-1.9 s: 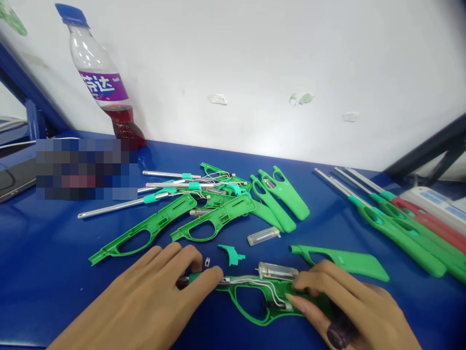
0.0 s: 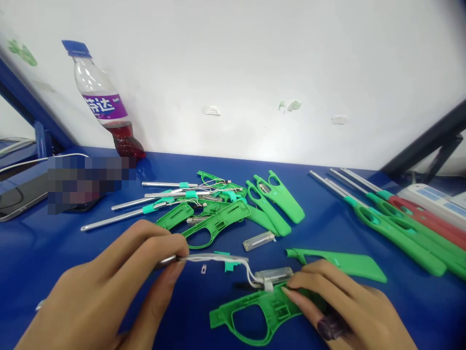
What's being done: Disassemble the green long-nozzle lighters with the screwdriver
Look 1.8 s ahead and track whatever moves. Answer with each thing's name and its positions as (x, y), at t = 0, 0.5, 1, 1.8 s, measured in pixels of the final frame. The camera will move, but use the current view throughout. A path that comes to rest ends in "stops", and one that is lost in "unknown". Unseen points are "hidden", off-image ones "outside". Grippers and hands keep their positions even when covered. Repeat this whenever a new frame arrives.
metal lighter nozzle with wires: hidden (159, 183) (179, 181) hidden
open green lighter shell half: (271, 308) (282, 304) (292, 301) (329, 231)
green lighter cover half: (341, 263) (341, 263) (341, 263) (333, 271)

